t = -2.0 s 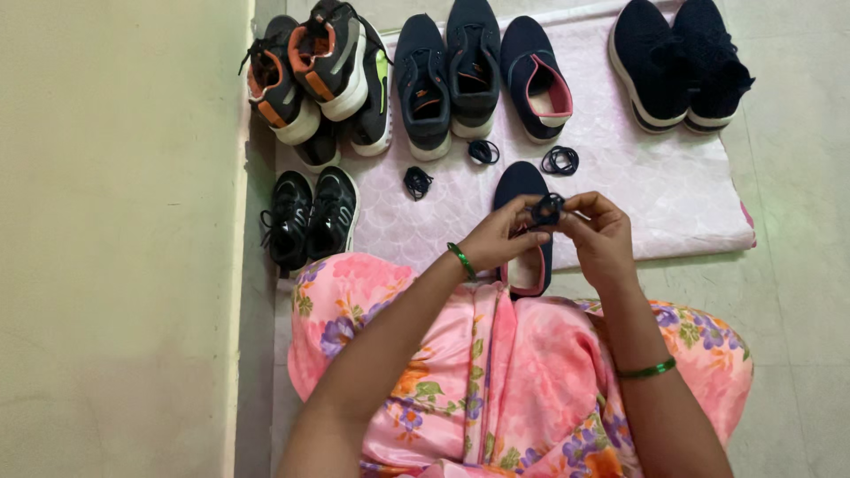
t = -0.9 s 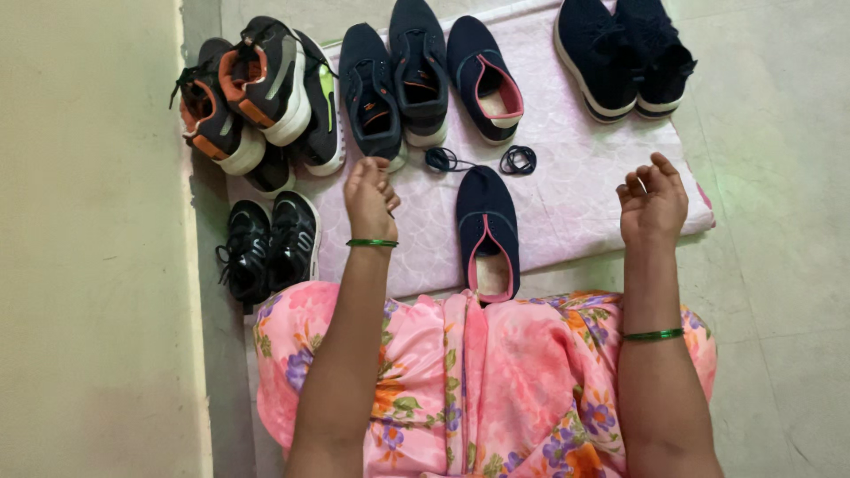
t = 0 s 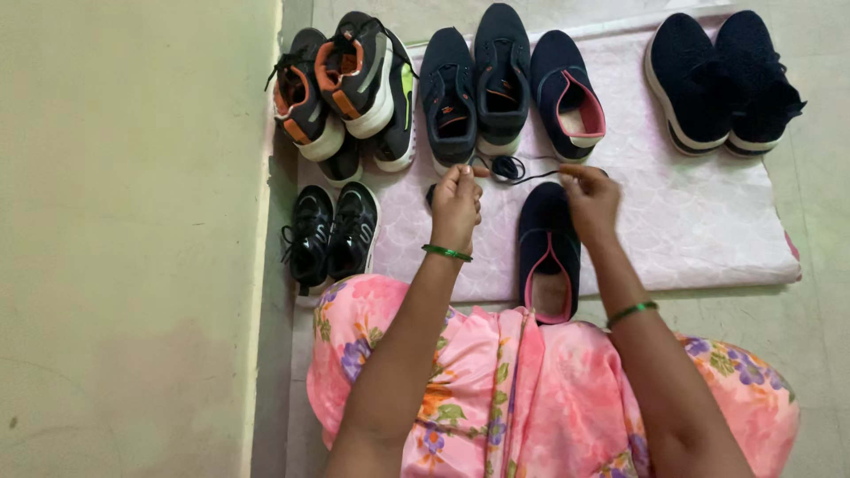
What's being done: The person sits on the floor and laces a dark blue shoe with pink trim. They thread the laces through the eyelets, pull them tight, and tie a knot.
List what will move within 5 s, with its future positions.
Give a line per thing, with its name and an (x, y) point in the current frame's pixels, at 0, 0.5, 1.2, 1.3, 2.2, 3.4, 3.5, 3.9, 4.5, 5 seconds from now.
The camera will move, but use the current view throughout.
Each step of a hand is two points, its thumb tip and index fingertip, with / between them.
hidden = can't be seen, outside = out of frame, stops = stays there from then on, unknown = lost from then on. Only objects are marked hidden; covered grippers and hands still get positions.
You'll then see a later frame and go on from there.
dark shoelace: (529, 177) (573, 194) (582, 205) (580, 213) (585, 193) (555, 247) (558, 246) (545, 236) (555, 238) (654, 221)
left hand: (468, 166)/(483, 173) (383, 168)/(399, 170) (351, 163)/(365, 170) (339, 168)/(354, 175) (365, 153)/(372, 155) (499, 193)/(512, 197) (525, 211)/(536, 209) (541, 223)/(553, 221) (555, 229)/(557, 236) (541, 229)/(529, 244)
right hand: (564, 178)/(562, 168) (753, 205)/(754, 205) (833, 236)/(822, 236) (841, 245)/(832, 248) (835, 221)/(820, 230) (648, 219)/(650, 213) (603, 224)/(603, 217) (544, 239)/(542, 234) (567, 227)/(563, 217) (783, 210)/(781, 211)

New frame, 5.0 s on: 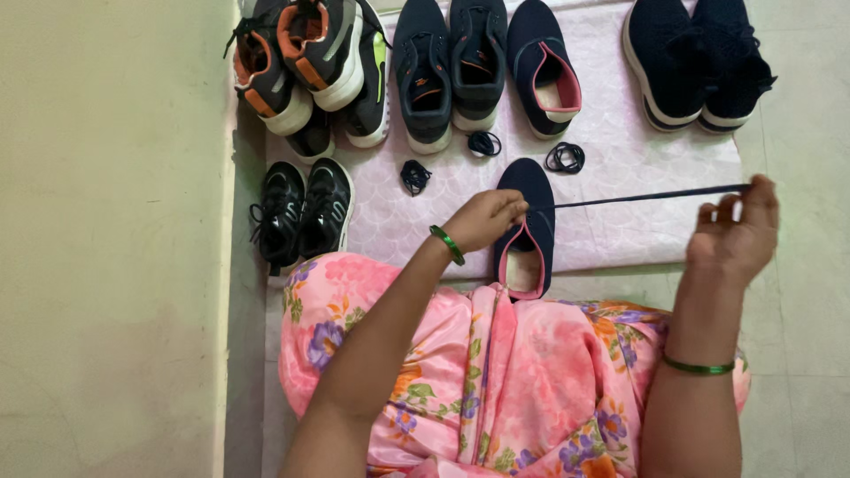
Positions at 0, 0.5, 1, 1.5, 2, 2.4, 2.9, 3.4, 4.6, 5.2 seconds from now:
dark shoelace: (637, 198) (646, 189) (719, 209) (629, 195) (615, 200) (612, 201) (610, 203) (609, 202) stops
left hand: (525, 207)/(513, 222) (501, 179)/(496, 200) (513, 192)/(503, 186) (515, 246)/(502, 202) (500, 218)/(512, 204) (500, 213)/(509, 205) (504, 217)/(509, 205) (508, 217)/(512, 208) (504, 230)/(505, 232) (515, 225)/(524, 212)
right hand: (765, 185)/(764, 186) (804, 190)/(803, 195) outside/(849, 202) (567, 182)/(572, 181) (541, 205)/(537, 199) (537, 208)/(534, 199) (529, 207)/(523, 200) (533, 209)/(522, 202) (533, 224)/(531, 218) (537, 219)/(534, 212)

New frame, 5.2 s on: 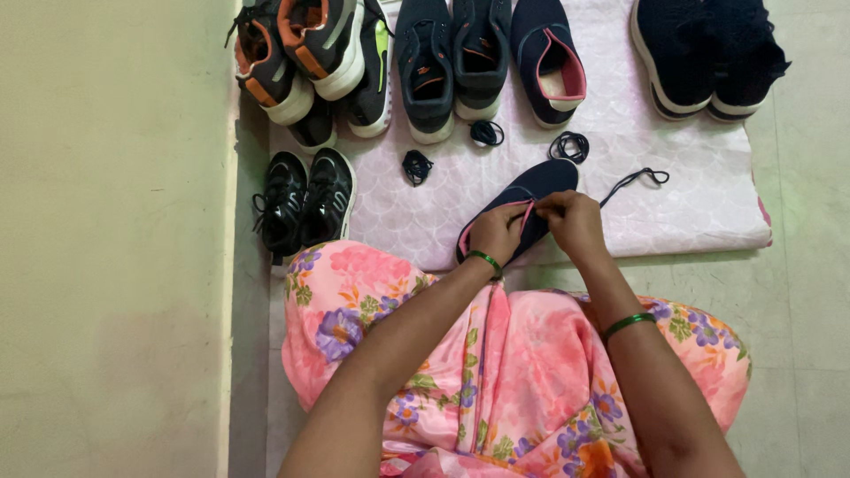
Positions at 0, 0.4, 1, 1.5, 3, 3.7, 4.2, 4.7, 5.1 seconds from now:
dark shoelace: (616, 187) (614, 184) (617, 183) (595, 197) (597, 238) (573, 202) (545, 237) (539, 273) (539, 251)
left hand: (521, 216)/(529, 204) (523, 209)/(527, 199) (525, 209)/(527, 206) (496, 202)/(492, 201) (519, 198)/(522, 194) (518, 205)/(519, 201) (520, 206)/(521, 203) (523, 205)/(522, 202) (524, 209)/(513, 198)
right hand: (542, 211)/(540, 204) (545, 206)/(537, 198) (532, 205)/(548, 196) (537, 214)/(549, 195) (534, 224)/(531, 215) (535, 235)/(539, 226) (553, 329)/(560, 321) (564, 432)/(567, 419) (576, 234)/(569, 221)

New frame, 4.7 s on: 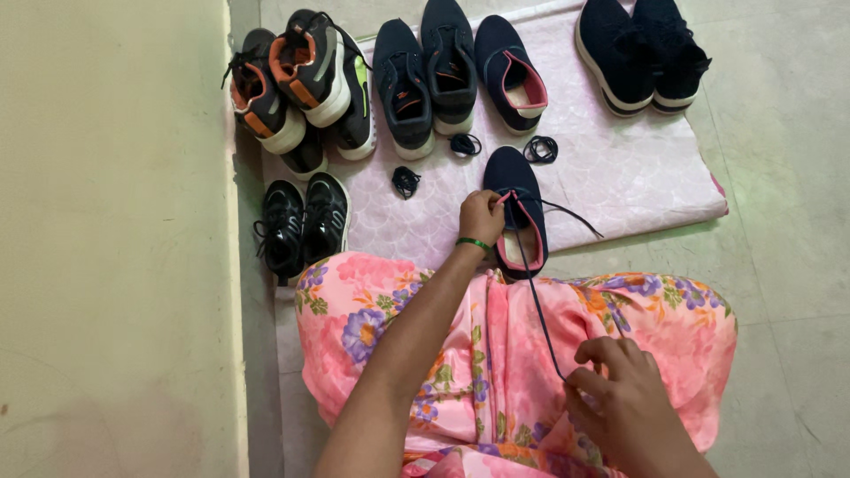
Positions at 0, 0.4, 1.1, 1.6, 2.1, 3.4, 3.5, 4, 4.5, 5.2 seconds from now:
dark shoelace: (525, 252) (521, 239) (526, 267) (522, 268) (524, 272) (540, 263) (540, 265) (535, 259) (531, 250) (541, 239)
left hand: (500, 204)/(498, 201) (501, 207)/(490, 198) (496, 207)/(490, 203) (501, 219)/(505, 213) (504, 229)/(502, 224) (514, 205)/(513, 202) (514, 205)/(511, 201) (511, 198)/(511, 197) (525, 214)/(517, 186) (508, 210)/(509, 184)
right hand: (569, 396)/(569, 382) (552, 219)/(544, 208) (556, 247)/(550, 244) (538, 265)/(532, 260) (516, 227)/(533, 229) (526, 226)/(538, 224) (531, 215)/(536, 211) (521, 199)/(526, 191) (539, 208)/(540, 200) (529, 205)/(531, 197)

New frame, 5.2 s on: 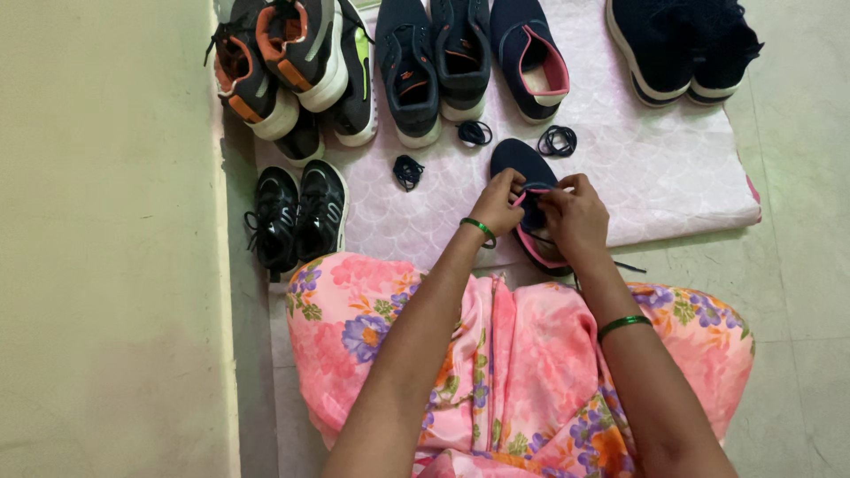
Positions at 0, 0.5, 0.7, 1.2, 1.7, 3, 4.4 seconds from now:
dark shoelace: (552, 247) (556, 244) (556, 242) (587, 257) (586, 254) (606, 258) (606, 234)
left hand: (518, 210)/(521, 181) (517, 204)/(517, 181) (516, 194)/(519, 182) (518, 200)/(520, 196) (515, 201)/(521, 192) (528, 204)/(537, 191) (523, 192)/(533, 183)
right hand: (542, 209)/(544, 200) (536, 243)/(536, 237) (545, 221)/(547, 220) (527, 211)/(527, 210) (527, 207)/(530, 205) (549, 218)/(551, 206) (544, 209)/(548, 212)

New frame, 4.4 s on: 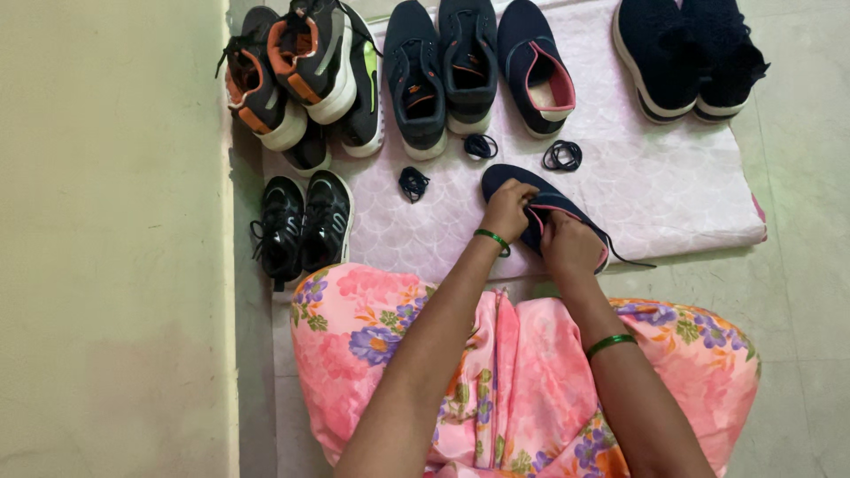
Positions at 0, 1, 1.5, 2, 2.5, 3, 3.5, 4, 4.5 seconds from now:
dark shoelace: (610, 246) (607, 236) (578, 210) (564, 216) (605, 246) (600, 246) (613, 242) (622, 248) (616, 251)
left hand: (526, 203)/(536, 194) (511, 209)/(529, 189) (504, 209)/(470, 204) (505, 215)/(475, 203) (502, 217)/(478, 208) stops
right hand: (548, 220)/(551, 223) (552, 220)/(555, 222) (638, 223)/(638, 221) (561, 236)/(573, 183) (668, 255)/(687, 247) (622, 254)/(618, 238) (673, 257)/(665, 246) (689, 259)/(681, 250) (669, 262)/(672, 255)

